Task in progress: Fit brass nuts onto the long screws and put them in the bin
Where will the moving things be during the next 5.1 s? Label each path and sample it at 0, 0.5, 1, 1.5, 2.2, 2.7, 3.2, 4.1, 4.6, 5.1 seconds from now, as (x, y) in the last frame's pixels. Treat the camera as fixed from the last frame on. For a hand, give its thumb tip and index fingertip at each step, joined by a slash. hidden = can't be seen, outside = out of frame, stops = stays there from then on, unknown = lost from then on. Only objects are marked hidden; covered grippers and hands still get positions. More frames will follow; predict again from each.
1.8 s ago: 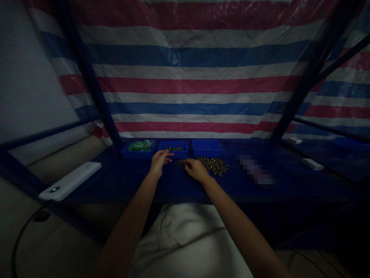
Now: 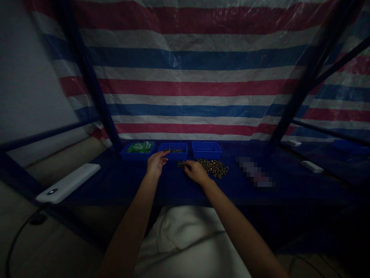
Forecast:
long metal screw: (167, 152) (157, 144) hidden hidden hidden hidden hidden hidden hidden hidden
long metal screw: hidden hidden hidden hidden (175, 161) (171, 153) (160, 142) hidden hidden hidden
long metal screw: hidden hidden hidden hidden hidden hidden hidden (176, 167) (168, 144) (159, 140)
left hand: (164, 151)/(162, 153) (159, 146)/(161, 146) (172, 153)/(171, 153) (180, 165)/(181, 163) (174, 160)/(175, 162) (170, 154)/(171, 156) (161, 146)/(162, 148) (171, 168)/(172, 170) (169, 147)/(166, 147) (162, 143)/(164, 143)

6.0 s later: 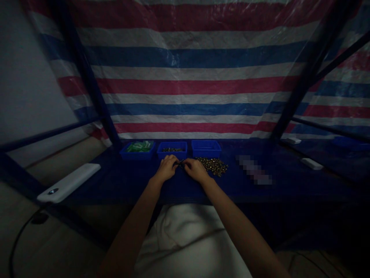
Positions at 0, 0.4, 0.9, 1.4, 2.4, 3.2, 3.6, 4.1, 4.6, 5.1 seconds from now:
long metal screw: hidden (177, 164) (168, 153) (161, 146) hidden hidden hidden hidden hidden hidden
long metal screw: hidden hidden hidden hidden hidden hidden (176, 160) (173, 163) (168, 149) (157, 140)
left hand: (177, 166)/(180, 164) (175, 166)/(177, 166) (166, 151)/(166, 151) (161, 149)/(162, 149) (175, 164)/(175, 163) (171, 163)/(174, 164) (174, 158)/(178, 155) (170, 164)/(171, 164) (168, 147)/(166, 151) (158, 141)/(161, 144)

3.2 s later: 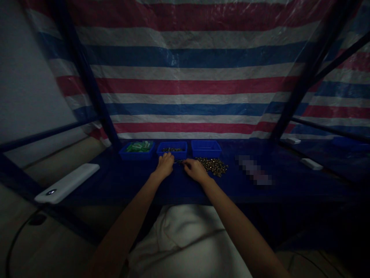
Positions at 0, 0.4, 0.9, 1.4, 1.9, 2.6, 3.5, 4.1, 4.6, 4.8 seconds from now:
long metal screw: hidden (176, 160) (172, 163) (167, 149) (157, 140) hidden hidden hidden hidden hidden
long metal screw: hidden hidden hidden hidden hidden hidden hidden (173, 161) (167, 152) (164, 141)
left hand: (171, 163)/(174, 164) (174, 158)/(177, 155) (170, 164)/(170, 165) (168, 147)/(166, 151) (158, 141)/(161, 144) (172, 163)/(172, 164) (177, 158)/(177, 157) (172, 162)/(172, 165) (168, 151)/(167, 158) (164, 142)/(169, 146)

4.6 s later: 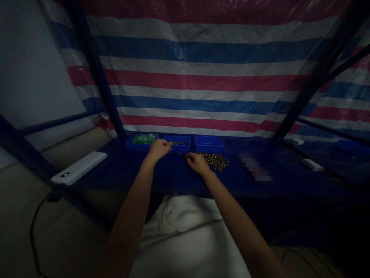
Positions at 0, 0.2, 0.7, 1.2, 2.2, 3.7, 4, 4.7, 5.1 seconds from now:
long metal screw: (172, 144) (170, 133) (172, 137) hidden hidden hidden hidden hidden hidden
long metal screw: hidden hidden hidden hidden (186, 154) (171, 134) (180, 142) hidden hidden
left hand: (173, 143)/(171, 150) (170, 134)/(174, 139) (170, 137)/(173, 140) (180, 148)/(179, 149) (186, 154)/(185, 154) (170, 133)/(172, 136) (176, 139)/(178, 142) (186, 159)/(186, 161) (185, 152)/(185, 152)
right hand: (188, 160)/(185, 157) (188, 160)/(185, 158) (188, 159)/(184, 158) (188, 159)/(184, 158) (191, 155)/(188, 151) (190, 157)/(187, 153) (190, 156)/(187, 153) (192, 155)/(189, 152) (193, 154)/(189, 151)

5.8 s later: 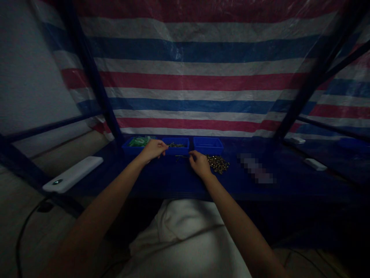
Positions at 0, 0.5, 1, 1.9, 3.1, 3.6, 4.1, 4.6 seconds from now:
long metal screw: (170, 146) (171, 132) hidden hidden hidden hidden hidden hidden
long metal screw: hidden hidden hidden hidden (153, 134) (164, 137) (173, 142) hidden
left hand: (169, 148)/(167, 151) (171, 138)/(173, 139) (184, 150)/(184, 151) (187, 156)/(187, 155) (155, 137)/(158, 139) (163, 139)/(163, 141) (173, 140)/(171, 143) (180, 158)/(178, 158)

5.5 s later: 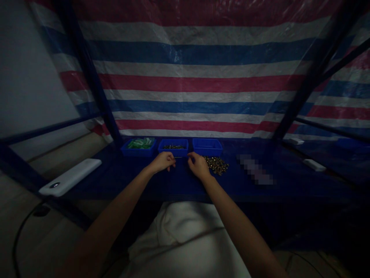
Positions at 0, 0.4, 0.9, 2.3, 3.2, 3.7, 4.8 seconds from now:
long metal screw: (174, 161) (167, 163) (170, 147) (175, 146) hidden hidden hidden
long metal screw: (179, 158) (179, 158) (179, 158) (179, 158) (181, 160) (172, 168) (169, 138)
left hand: (176, 162)/(174, 163) (168, 164)/(166, 165) (170, 147)/(169, 155) (175, 142)/(174, 146) (181, 163)/(181, 163) (170, 169)/(168, 171) (168, 136)/(171, 140)

